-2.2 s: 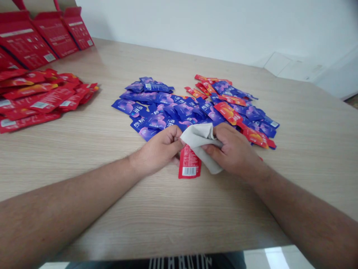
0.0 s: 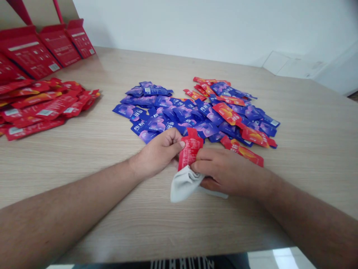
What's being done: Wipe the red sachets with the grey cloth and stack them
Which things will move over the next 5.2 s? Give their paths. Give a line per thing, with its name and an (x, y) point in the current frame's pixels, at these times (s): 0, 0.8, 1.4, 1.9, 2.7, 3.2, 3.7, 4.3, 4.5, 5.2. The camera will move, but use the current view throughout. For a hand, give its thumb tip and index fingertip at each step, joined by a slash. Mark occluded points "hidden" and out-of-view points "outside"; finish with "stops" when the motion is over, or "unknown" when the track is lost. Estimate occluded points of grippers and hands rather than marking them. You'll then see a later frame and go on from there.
grey cloth: (186, 183) (188, 175) (199, 146) (193, 156) (204, 141) (199, 145) (192, 158) (190, 170) (193, 159) (198, 146)
red sachet: (189, 155) (189, 152) (189, 162) (187, 168) (191, 165) (190, 163) (188, 162) (189, 152) (188, 160) (189, 164)
left hand: (190, 143)/(181, 146) (189, 143)/(181, 147) (190, 147)/(181, 148) (191, 150)/(181, 150) (191, 151)/(183, 152) (190, 148)/(180, 147) stops
right hand: (199, 173)/(198, 172) (200, 169)/(200, 167) (203, 153)/(206, 151) (200, 154)/(205, 151) (203, 146)/(209, 143) (200, 154)/(206, 151) (200, 160)/(204, 157) (199, 167)/(202, 166) (199, 162)/(203, 160) (201, 151)/(204, 146)

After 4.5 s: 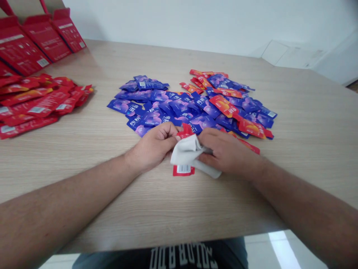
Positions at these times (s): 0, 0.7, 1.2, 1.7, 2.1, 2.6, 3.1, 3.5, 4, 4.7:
grey cloth: (190, 152) (195, 139) (210, 137) (194, 157) (205, 143) (206, 138) (200, 134) (200, 134) (190, 149) (189, 151)
red sachet: (184, 153) (185, 157) (172, 147) (169, 157) (187, 146) (188, 149) (187, 151) (187, 151) (187, 148) (186, 147)
left hand: (184, 140)/(176, 141) (186, 141)/(177, 141) (179, 132)/(177, 136) (188, 143)/(186, 159) (182, 131)/(182, 138) (187, 141)/(180, 145) (189, 145)/(180, 146) stops
right hand: (195, 155)/(200, 153) (197, 144)/(200, 139) (207, 130)/(200, 125) (191, 165)/(184, 149) (199, 142)/(194, 133) (202, 134)/(202, 129) (202, 140)/(205, 138) (200, 141)/(204, 138) (199, 146)/(202, 144) (198, 149)/(202, 147)

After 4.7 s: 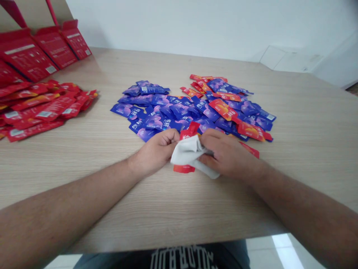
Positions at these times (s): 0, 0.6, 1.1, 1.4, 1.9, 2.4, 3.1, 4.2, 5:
grey cloth: (189, 153) (196, 142) (191, 149) (197, 141) (190, 154) (188, 162) (185, 153) (192, 145) (200, 138)
red sachet: (186, 149) (186, 152) (186, 146) (185, 149) (184, 138) (185, 140) (185, 136) (185, 151) (186, 156)
left hand: (189, 147)/(179, 148) (187, 144)/(177, 147) (185, 141)/(177, 145) (185, 138)/(176, 142) (184, 137)/(175, 141) (183, 137)/(175, 140) (185, 137)/(176, 142) (187, 141)/(178, 144) (189, 149)/(181, 151)
right hand: (198, 151)/(202, 149) (200, 149)/(204, 147) (198, 153)/(203, 150) (200, 149)/(205, 146) (198, 155)/(201, 153) (198, 158)/(200, 155) (194, 157)/(195, 153) (197, 153)/(198, 148) (200, 144)/(203, 140)

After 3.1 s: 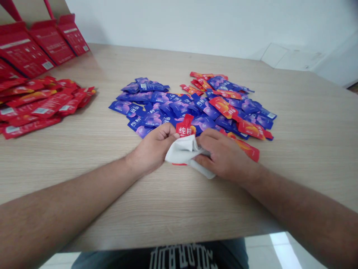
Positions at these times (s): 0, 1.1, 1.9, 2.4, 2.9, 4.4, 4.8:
grey cloth: (185, 152) (192, 144) (200, 136) (199, 136) (186, 158) (201, 134) (200, 136)
red sachet: (185, 134) (185, 149) (186, 154) (186, 154) (187, 142) (186, 152) (185, 153)
left hand: (184, 135)/(175, 140) (187, 139)/(177, 142) (189, 147)/(181, 149) (188, 146)/(180, 148) stops
right hand: (194, 155)/(195, 151) (196, 151)/(198, 147) (200, 142)/(203, 138) (199, 142)/(205, 139) (196, 155)/(199, 152) (201, 142)/(205, 139) (200, 143)/(203, 140)

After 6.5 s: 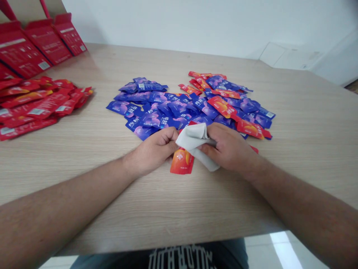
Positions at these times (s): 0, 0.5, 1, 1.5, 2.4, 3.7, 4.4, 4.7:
grey cloth: (195, 142) (186, 162) (185, 165) (193, 145) (195, 144) (186, 164) (201, 154) (199, 158)
red sachet: (183, 154) (186, 143) (187, 143) (183, 155) (183, 154) (186, 143) (173, 137) (107, 113)
left hand: (186, 144)/(178, 146) (186, 144)/(177, 147) (186, 142)/(178, 147) (186, 144)/(178, 146) (186, 144)/(178, 147) (185, 143)/(177, 147) (171, 127)/(163, 133) (98, 106)/(96, 112)
right hand: (198, 148)/(201, 144) (195, 159)/(197, 155) (196, 160)/(198, 157) (197, 151)/(200, 147) (198, 149)/(200, 145) (196, 161)/(196, 156) (201, 153)/(203, 150) (199, 155)/(202, 153)

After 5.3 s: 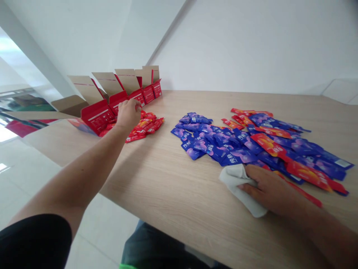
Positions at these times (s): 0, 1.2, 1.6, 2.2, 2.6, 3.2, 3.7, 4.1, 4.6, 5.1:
grey cloth: (239, 186) (301, 132) (299, 137) (239, 189) (243, 187) (244, 185) (238, 173) (229, 187) (239, 174) (231, 184)
red sachet: (301, 191) (294, 188) (293, 199) (235, 187) (231, 179) (232, 178) (234, 180) (236, 172) (235, 180) (236, 172)
left hand: (141, 109)/(142, 106) (265, 167)/(264, 163) (259, 166)/(259, 169) (237, 160)/(228, 154) (230, 162)/(223, 164) (231, 166)/(220, 167) stops
right hand: (241, 183)/(243, 182) (308, 131)/(293, 128) (308, 134)/(289, 131) (236, 189)/(231, 182) (238, 183)/(233, 177) (240, 180)/(238, 175) (246, 178)/(245, 175) (244, 185)/(241, 181) (245, 181)/(244, 177) (244, 184)/(243, 182)

